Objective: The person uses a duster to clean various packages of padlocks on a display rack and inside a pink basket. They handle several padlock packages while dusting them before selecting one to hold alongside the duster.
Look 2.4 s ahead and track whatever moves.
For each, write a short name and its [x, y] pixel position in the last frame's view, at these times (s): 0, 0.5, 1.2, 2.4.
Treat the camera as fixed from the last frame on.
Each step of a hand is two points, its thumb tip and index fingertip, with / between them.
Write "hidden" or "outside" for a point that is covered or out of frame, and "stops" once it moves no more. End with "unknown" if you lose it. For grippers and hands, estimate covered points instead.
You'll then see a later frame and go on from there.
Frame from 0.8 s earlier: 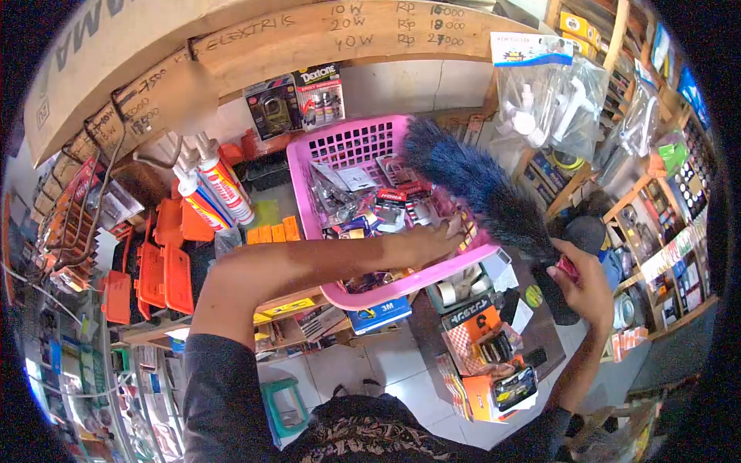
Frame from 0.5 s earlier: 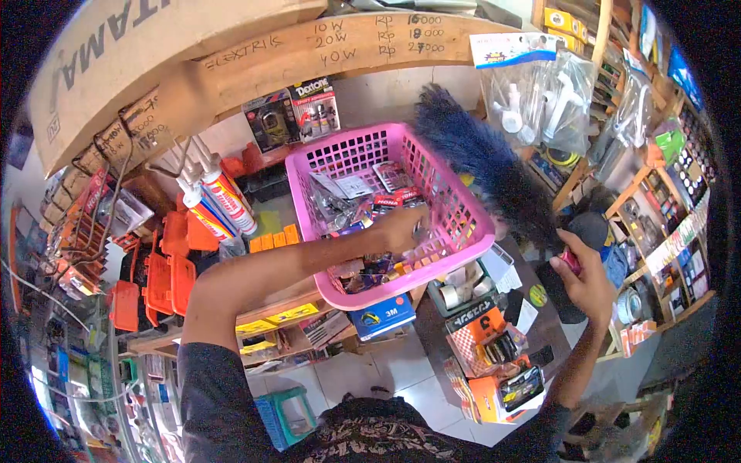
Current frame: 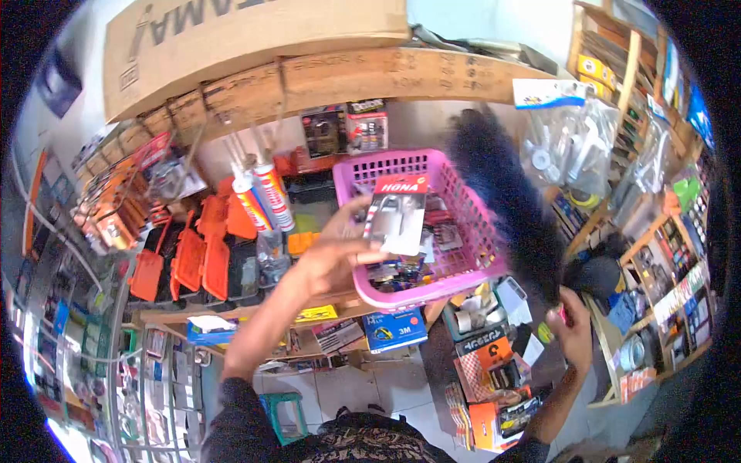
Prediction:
blue and black feather duster: [511, 210] [322, 306] [225, 395] [194, 383]
red and white HONA padlock package: [397, 214] [265, 365] [240, 417] [204, 411]
left hand: [376, 247]/[372, 203] [245, 369]/[251, 346] [200, 410]/[225, 395] [178, 414]/[187, 393]
right hand: [546, 318]/[557, 292] [398, 382]/[393, 373] [290, 394]/[285, 388] [248, 392]/[256, 393]

